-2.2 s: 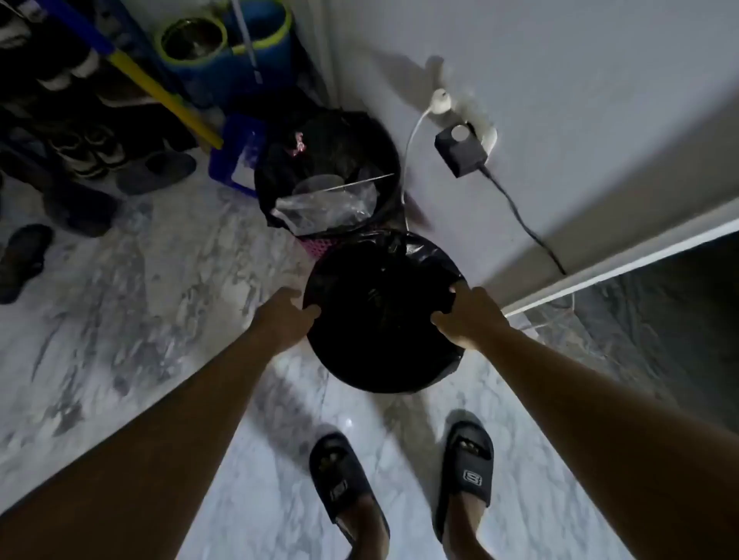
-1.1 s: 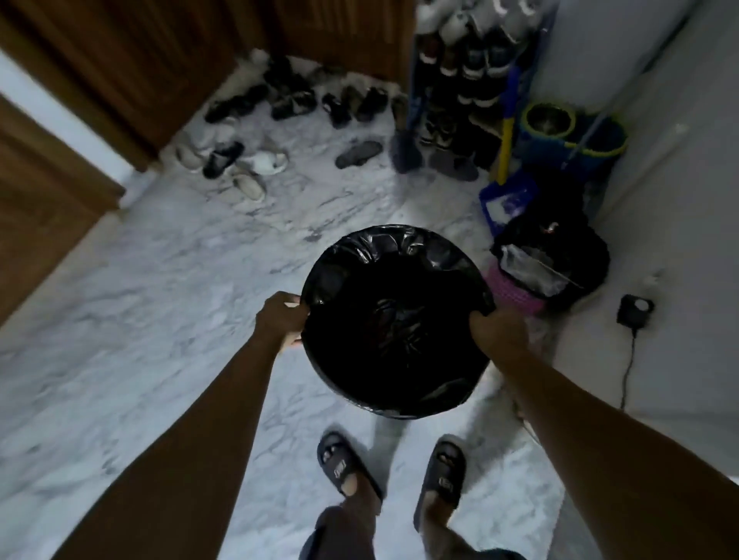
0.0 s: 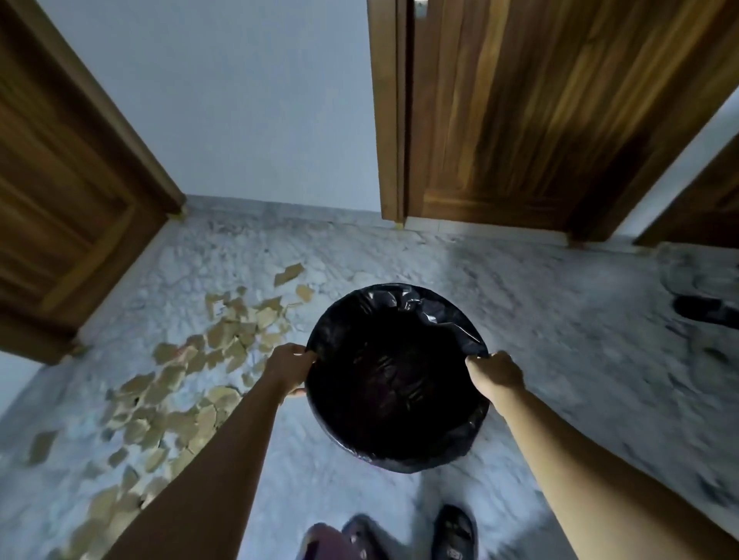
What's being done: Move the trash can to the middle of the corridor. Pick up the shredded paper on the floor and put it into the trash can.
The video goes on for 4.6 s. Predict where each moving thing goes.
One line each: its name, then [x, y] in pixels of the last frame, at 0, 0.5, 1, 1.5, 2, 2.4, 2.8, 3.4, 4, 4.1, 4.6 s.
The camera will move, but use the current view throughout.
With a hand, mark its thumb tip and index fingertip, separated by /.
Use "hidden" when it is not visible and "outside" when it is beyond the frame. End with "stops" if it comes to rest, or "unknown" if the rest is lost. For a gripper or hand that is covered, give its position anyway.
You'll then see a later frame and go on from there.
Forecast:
pink trash can with black liner: [397, 378] [400, 326] [415, 334] [410, 328] [410, 328] [410, 328] hidden hidden hidden hidden hidden
bunch of torn cardboard scraps: hidden hidden hidden hidden hidden hidden [98, 502] [203, 481] [197, 475] [192, 478] [200, 481]
bunch of cardboard scraps with large pale piece: hidden hidden hidden hidden hidden hidden [136, 466] [229, 454] [225, 465] [222, 466] [247, 432]
left hand: [315, 356]/[311, 355] [362, 305]/[353, 308] [381, 322]/[374, 323] [370, 299]/[360, 298] [213, 367]/[206, 365] [24, 510]/[23, 499] [100, 510]/[91, 503] [204, 504]/[201, 464] [203, 478]/[192, 473] [197, 478]/[191, 469] [197, 474]/[186, 469]
right hand: [471, 357]/[486, 366] [438, 329]/[464, 338] [445, 339]/[467, 342] [416, 314]/[432, 302] [249, 351]/[253, 326] [92, 466]/[90, 431] [145, 473]/[133, 452] [243, 453]/[224, 448] [229, 464]/[220, 463] [229, 472]/[227, 464] [239, 436]/[241, 410]

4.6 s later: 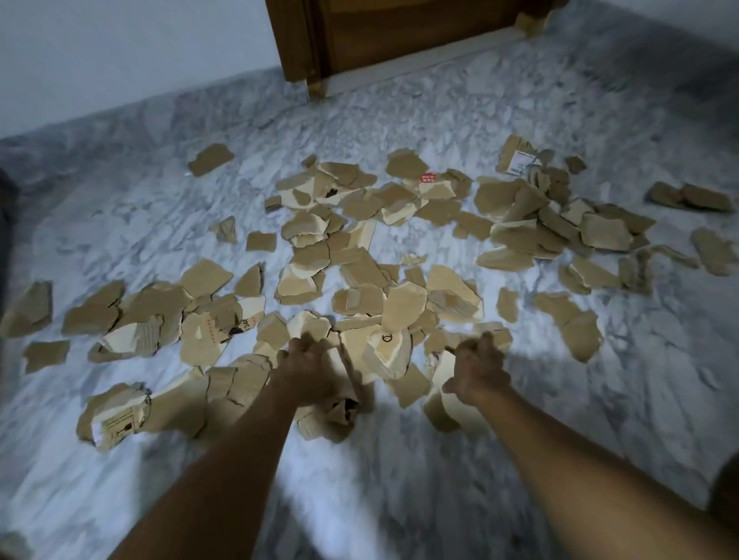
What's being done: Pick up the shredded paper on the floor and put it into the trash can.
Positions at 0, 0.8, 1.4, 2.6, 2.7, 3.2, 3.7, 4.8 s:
bunch of torn cardboard scraps: [329, 393] [308, 401] [348, 474] [385, 371] [380, 373] [417, 322] [422, 301] [397, 374]
bunch of cardboard scraps with large pale piece: [454, 393] [397, 366] [467, 365] [468, 377] [465, 377] [497, 384] [578, 385] [495, 386]
left hand: [335, 380]/[322, 349] [297, 408]/[288, 389] [347, 474]/[365, 417] [389, 376]/[389, 335] [380, 386]/[379, 333] [420, 335]/[412, 299] [423, 317]/[421, 276] [394, 380]/[392, 349]
right hand: [440, 387]/[469, 344] [374, 342]/[407, 317] [434, 356]/[444, 332] [458, 367]/[461, 336] [457, 368]/[453, 337] [483, 381]/[474, 346] [558, 362]/[564, 333] [482, 369]/[503, 357]

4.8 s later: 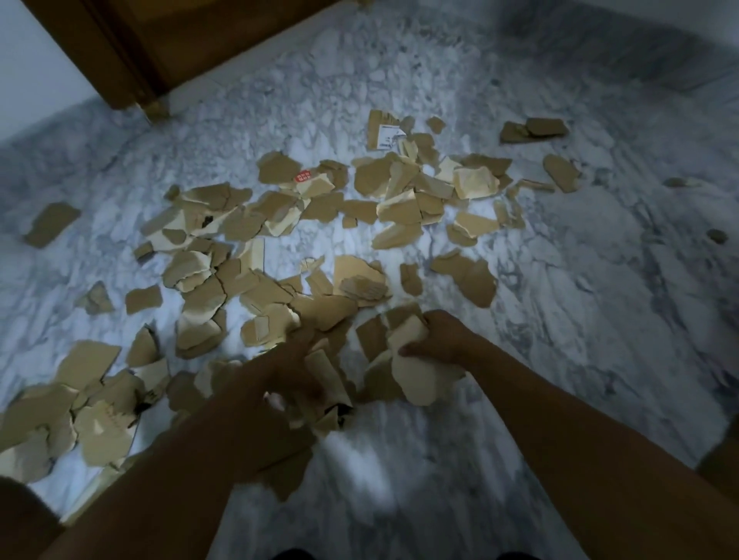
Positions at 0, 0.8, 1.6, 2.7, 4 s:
bunch of torn cardboard scraps: [323, 387] [366, 414] [315, 380] [347, 425] [314, 411]
bunch of cardboard scraps with large pale piece: [416, 361] [453, 329] [405, 307] [375, 328] [378, 334]
left hand: [320, 395]/[313, 363] [366, 414]/[381, 365] [313, 382]/[318, 346] [347, 416]/[358, 384] [315, 404]/[318, 378]
right hand: [398, 352]/[417, 330] [440, 325]/[451, 284] [386, 308]/[396, 275] [362, 311]/[376, 293] [366, 325]/[368, 290]

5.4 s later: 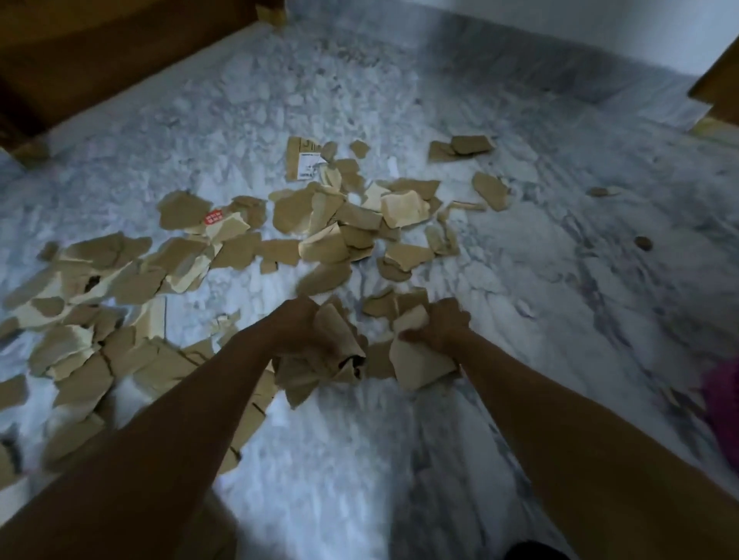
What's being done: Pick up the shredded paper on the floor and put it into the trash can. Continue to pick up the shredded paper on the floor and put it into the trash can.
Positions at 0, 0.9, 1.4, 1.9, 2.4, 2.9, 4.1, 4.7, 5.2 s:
bunch of torn cardboard scraps: [327, 346] [348, 335] [323, 291] [168, 360] [190, 361] [269, 338] outside hidden hidden
bunch of cardboard scraps with large pale piece: [416, 350] [428, 320] [424, 349] [282, 366] [303, 361] [336, 334] outside hidden hidden
left hand: [337, 348]/[325, 330] [361, 339]/[344, 309] [335, 300]/[319, 285] [191, 368]/[161, 365] [202, 373]/[180, 363] [254, 342]/[258, 329] outside outside [424, 126]/[415, 139]
right hand: [395, 334]/[429, 309] [412, 317]/[417, 294] [407, 346]/[416, 304] [256, 355]/[289, 326] [279, 354]/[300, 323] [314, 308]/[321, 306] outside outside [463, 160]/[466, 161]

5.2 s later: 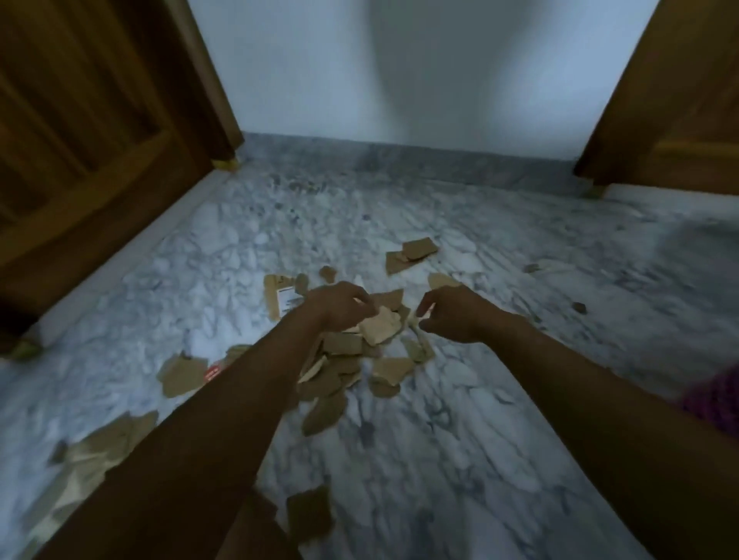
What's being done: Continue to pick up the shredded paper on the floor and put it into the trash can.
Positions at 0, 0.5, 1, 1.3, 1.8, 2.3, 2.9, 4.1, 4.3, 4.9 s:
bunch of brown cardboard scraps: hidden [305, 514] [311, 494] [328, 415] [340, 426] [322, 380] [300, 410] [297, 411] [293, 401] [243, 411]
small bunch of cardboard scraps: [391, 374] [384, 379] [379, 383] [379, 380] [392, 400] [412, 350] [339, 341] [349, 349] [369, 357] [330, 382]
left hand: [381, 305]/[375, 308] [303, 506]/[301, 476] [320, 502]/[296, 491] [337, 409]/[305, 390] [349, 429]/[338, 429] [328, 390]/[309, 380] [306, 413]/[295, 412] [305, 418]/[297, 407] [299, 404]/[283, 379] [256, 411]/[245, 413]
right hand: [416, 323]/[419, 318] [367, 407]/[366, 376] [384, 387]/[393, 372] [380, 394]/[397, 365] [388, 411]/[390, 383] [409, 354]/[418, 342] [340, 353]/[352, 348] [353, 364]/[357, 334] [371, 368]/[373, 360] [341, 388]/[327, 359]

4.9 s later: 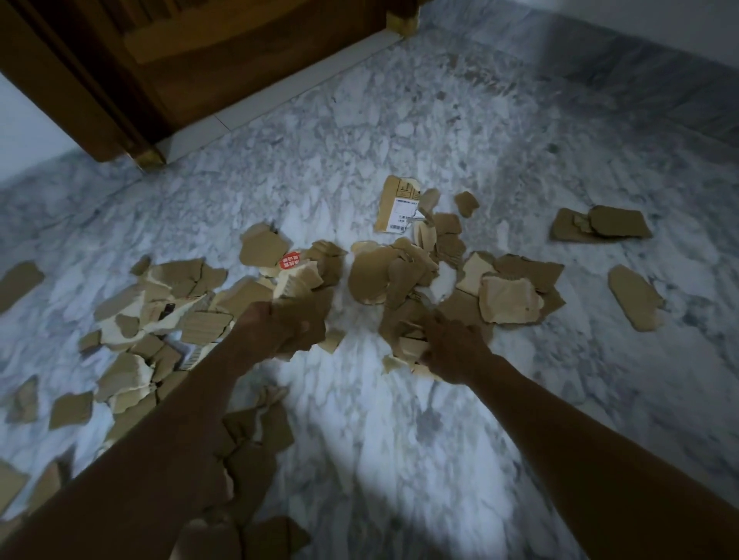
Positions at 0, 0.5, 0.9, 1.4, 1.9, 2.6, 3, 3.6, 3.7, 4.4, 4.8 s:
bunch of brown cardboard scraps: [300, 323] [338, 349] [340, 355] [423, 352] [335, 333] [476, 304] [518, 303] [610, 282] [702, 285] outside outside
small bunch of cardboard scraps: [413, 344] [440, 375] [427, 398] [498, 397] [407, 375] [589, 335] [625, 293] [716, 337] outside outside outside
left hand: [314, 331]/[302, 326] [339, 362]/[328, 342] [353, 370]/[333, 371] [430, 355]/[413, 333] [347, 343]/[324, 309] [503, 307]/[468, 303] [526, 322]/[508, 285] [613, 271]/[628, 258] [702, 285]/[695, 269] outside outside
right hand: [422, 355]/[420, 310] [449, 384]/[441, 356] [441, 403]/[424, 365] [500, 411]/[496, 392] [412, 385]/[411, 343] [592, 362]/[604, 362] [614, 293]/[655, 282] [714, 341]/[719, 344] outside outside outside

